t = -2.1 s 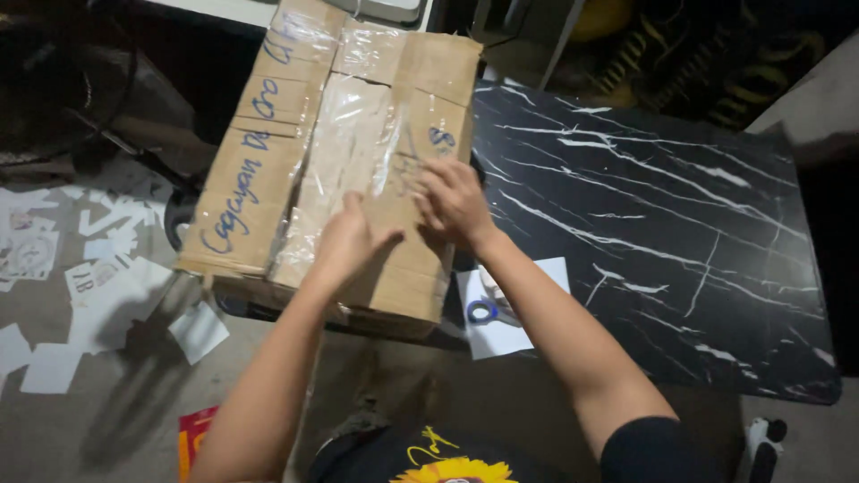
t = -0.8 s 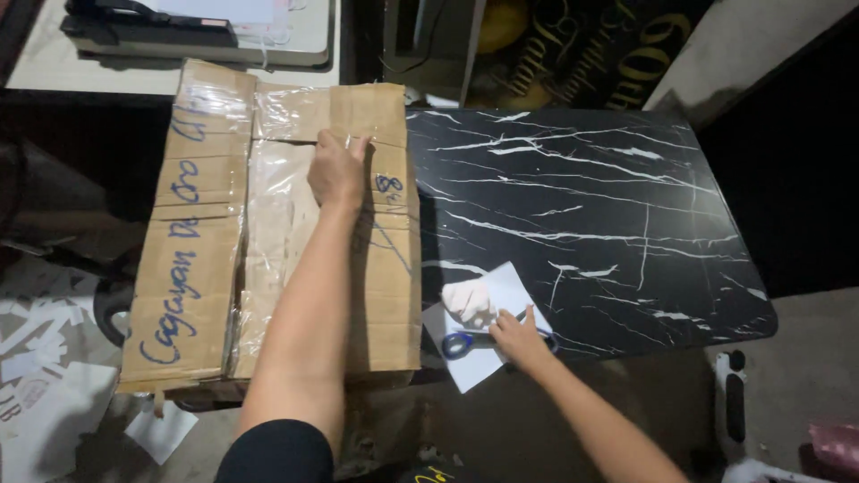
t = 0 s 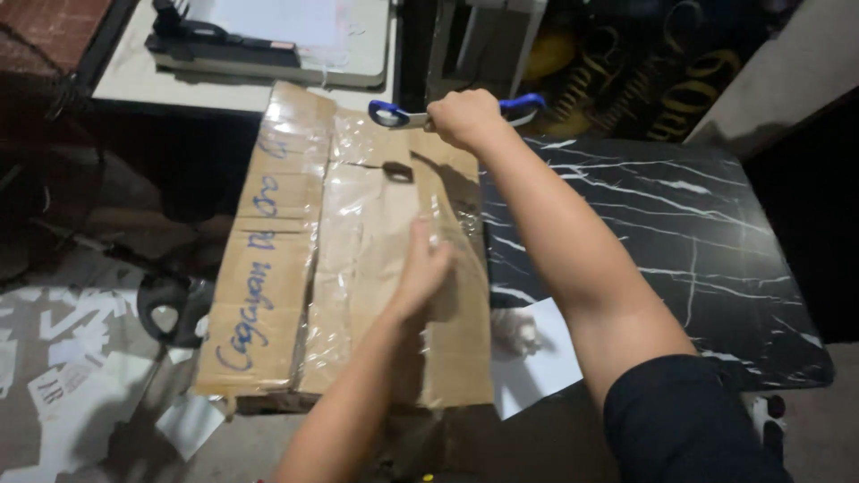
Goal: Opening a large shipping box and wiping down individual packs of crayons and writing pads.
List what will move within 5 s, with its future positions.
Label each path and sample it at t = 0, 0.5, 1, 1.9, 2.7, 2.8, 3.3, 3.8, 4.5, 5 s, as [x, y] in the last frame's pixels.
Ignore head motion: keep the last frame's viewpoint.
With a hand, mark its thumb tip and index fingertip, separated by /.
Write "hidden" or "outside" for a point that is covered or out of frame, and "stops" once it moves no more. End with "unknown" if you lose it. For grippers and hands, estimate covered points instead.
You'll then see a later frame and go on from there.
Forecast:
large cardboard box: [356, 255] [367, 252] [368, 255] [366, 266] [374, 262] [372, 254] [370, 243] [357, 260] [381, 248] [380, 251]
blue-handled scissors: [450, 115] [400, 174] [370, 240] [356, 242] [355, 259] [349, 247] [312, 364] [401, 191] [390, 103] [384, 100]
left hand: [446, 240]/[429, 210] [379, 277]/[382, 249] [287, 281]/[304, 256] [279, 270]/[294, 248] [288, 232]/[288, 230] [290, 226]/[292, 221] [296, 213]/[289, 213] [270, 224]/[268, 215] [329, 143]/[330, 144] [326, 142]/[327, 144]
right hand: [431, 129]/[444, 126] [390, 171]/[396, 167] [356, 212]/[360, 217] [333, 219]/[335, 233] [331, 219]/[333, 234] [326, 211]/[329, 233] [311, 269]/[314, 272] [400, 179]/[397, 180] [390, 122]/[379, 111] [368, 123]/[362, 113]

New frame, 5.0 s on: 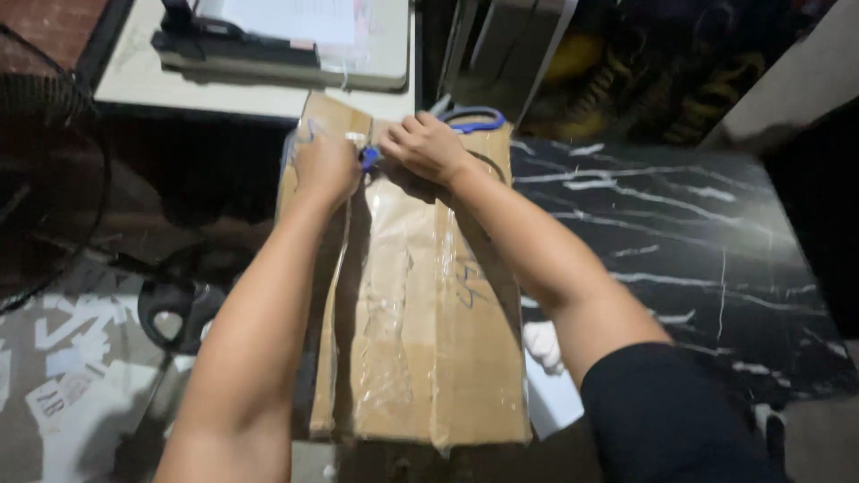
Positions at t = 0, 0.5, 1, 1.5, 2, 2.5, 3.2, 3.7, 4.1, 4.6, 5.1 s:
large cardboard box: [403, 282] [402, 302] [409, 293] [410, 286] [408, 289] [410, 291] [403, 288] [403, 293] [398, 287] [380, 276] [377, 265]
blue-handled scissors: [427, 138] [425, 137] [491, 123] [469, 182] [467, 209] [469, 194] [466, 246] [514, 212] [552, 177] [476, 99] [542, 131]
left hand: [345, 165]/[345, 166] [336, 161]/[333, 166] [337, 163]/[337, 159] [371, 164]/[366, 147] [378, 167]/[376, 143] [368, 166]/[364, 169] [369, 163]/[368, 162] [376, 186]/[371, 171] [497, 178]/[450, 175] [473, 343]/[437, 309] [410, 336]/[394, 318]
right hand: [391, 145]/[385, 135] [409, 152]/[408, 145] [470, 126]/[470, 123] [450, 191]/[447, 185] [439, 208]/[439, 197] [444, 192]/[444, 189] [442, 266]/[449, 230] [527, 236]/[518, 230] [543, 174]/[540, 180] [487, 114]/[482, 109] [524, 138]/[519, 147]

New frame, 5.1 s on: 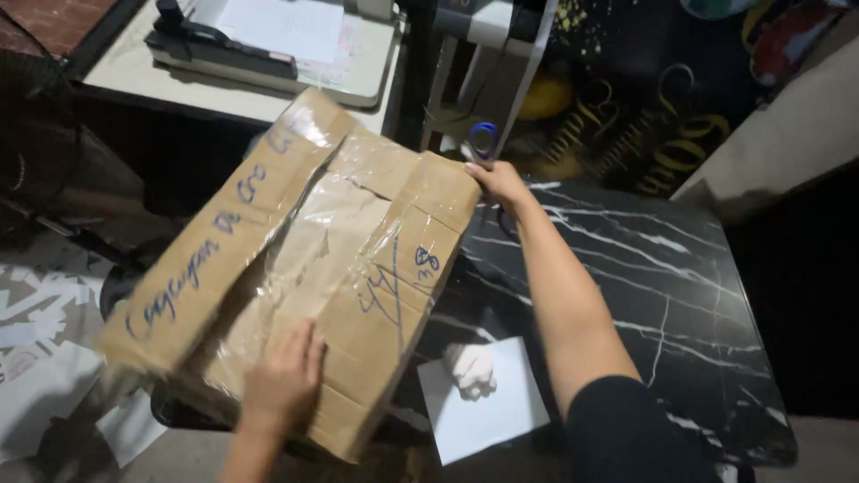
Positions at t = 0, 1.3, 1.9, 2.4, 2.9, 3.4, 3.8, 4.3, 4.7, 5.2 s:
large cardboard box: [302, 268] [303, 268] [331, 284] [298, 291] [303, 317] [277, 296] [276, 290] [278, 296] [289, 291] [322, 279]
blue-handled scissors: [486, 161] [508, 308] [518, 317] [504, 299] [482, 359] [493, 234] [500, 231] [504, 233] [546, 305] [552, 356]
left hand: [315, 338]/[303, 319] [468, 269]/[456, 270] [505, 329]/[492, 323] [413, 387]/[428, 371] [363, 290]/[360, 283] [414, 205]/[413, 210] [402, 177]/[409, 178] [400, 182]/[413, 182] [343, 164]/[334, 170] [240, 143]/[223, 106]
right hand: [468, 166]/[466, 174] [486, 289]/[478, 278] [495, 307]/[492, 314] [448, 318]/[507, 275] [441, 341]/[464, 301] [486, 220]/[487, 202] [470, 217]/[466, 211] [470, 221]/[466, 221] [536, 291]/[539, 286] [553, 340]/[558, 340]

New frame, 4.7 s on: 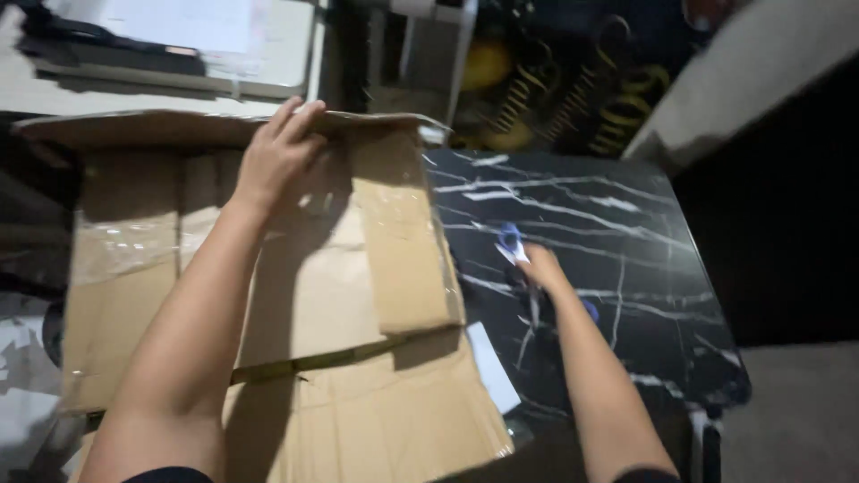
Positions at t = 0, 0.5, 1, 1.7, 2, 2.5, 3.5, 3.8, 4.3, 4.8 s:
large cardboard box: [268, 282] [293, 268] [284, 264] [295, 262] [306, 268] [265, 235] [279, 242] [241, 278] [138, 348] [146, 320]
blue-handled scissors: [529, 271] [538, 321] [510, 336] stops
brown paper sheet: [295, 275] [295, 275] [295, 275] [295, 275] [295, 275] [295, 275] [319, 229] [299, 231] [144, 124] outside
left hand: [311, 145]/[302, 152] [197, 131]/[173, 92] [198, 125]/[157, 78] [107, 103]/[129, 115] [137, 122]/[136, 145] [233, 222]/[218, 189] [223, 336]/[190, 255] [245, 350]/[230, 289] [51, 318]/[16, 276] outside
right hand: [517, 260]/[519, 255] [537, 306]/[542, 305] [513, 256]/[527, 248] [430, 87]/[423, 98] [418, 112]/[433, 119] [360, 233]/[355, 190] [449, 207]/[453, 214] [430, 177]/[433, 189] [316, 85]/[285, 91] [392, 173]/[381, 172]

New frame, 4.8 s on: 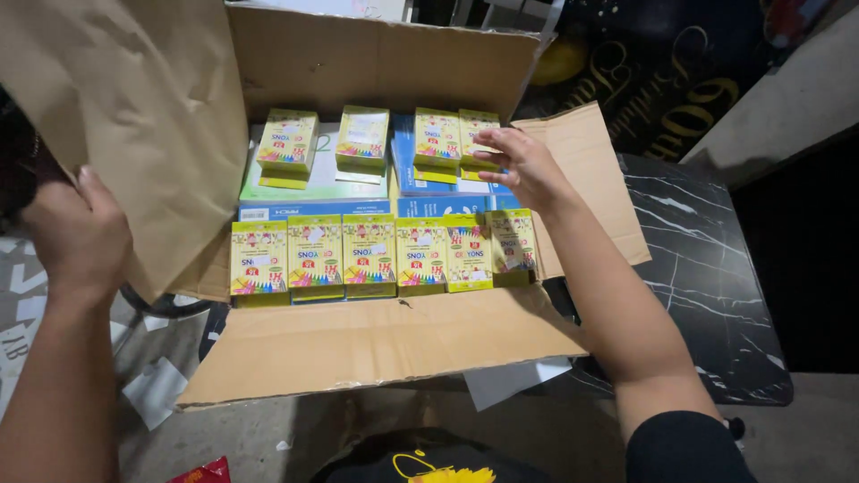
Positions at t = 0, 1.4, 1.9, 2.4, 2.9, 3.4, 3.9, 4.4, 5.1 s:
large cardboard box: [383, 212] [383, 212] [383, 212] [383, 212] [383, 212] [383, 212] [383, 212] [383, 212] [483, 172]
brown paper sheet: [141, 121] [402, 158] [454, 189] [499, 157] [627, 173] [579, 248] [630, 254] [722, 304] [668, 241]
left hand: [89, 175]/[92, 189] [314, 110]/[332, 54] [352, 225]/[355, 190] [418, 143]/[422, 150] [582, 158]/[573, 170] [553, 268]/[545, 265] [639, 290]/[622, 262] [741, 314]/[746, 294] [395, 166]/[412, 151]
right hand: [498, 132]/[483, 133] [428, 125]/[434, 105] [512, 103]/[514, 95] [627, 94]/[626, 86] [716, 135]/[728, 137] [634, 231]/[655, 216] [637, 262]/[644, 243] [685, 294]/[676, 284] [535, 298]/[520, 275]

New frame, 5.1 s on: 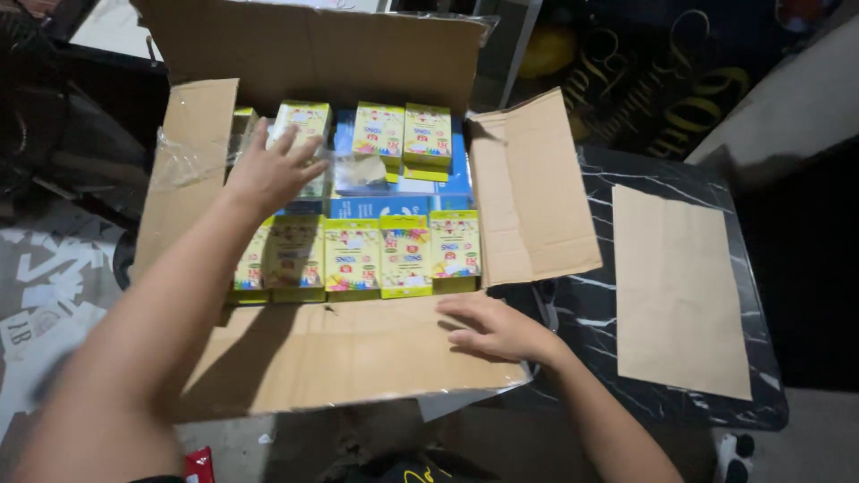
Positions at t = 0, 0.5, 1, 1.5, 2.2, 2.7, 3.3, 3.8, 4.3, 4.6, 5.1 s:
large cardboard box: [349, 208] [261, 201] [255, 187] [246, 180] [199, 168] [234, 209] [221, 218] [237, 206] stops
crumpled white cloth: hidden hidden hidden hidden hidden hidden [447, 318] [428, 321] [542, 294] [517, 270] [487, 220]
white paper sheet: [454, 402] [454, 402] [454, 402] [454, 402] [454, 402] [454, 402] [454, 402] [454, 402] [459, 316] [413, 335] [358, 339]
left hand: [299, 182]/[319, 162] [121, 143]/[109, 117] [114, 103]/[81, 69] [79, 232]/[38, 214] [124, 103]/[48, 44] [143, 192]/[163, 211] [133, 242]/[137, 244] [421, 319]/[418, 308] [474, 359]/[469, 324] [429, 337]/[425, 317] [275, 185]/[265, 194]
right hand: [452, 339]/[440, 308] [465, 262]/[482, 243] [462, 244]/[459, 229] [433, 124]/[428, 117] [448, 191]/[476, 172] [367, 243]/[359, 231] [415, 236]/[417, 222] [409, 326]/[414, 307] [518, 292]/[528, 274] [491, 280]/[507, 264] [476, 230]/[480, 225]

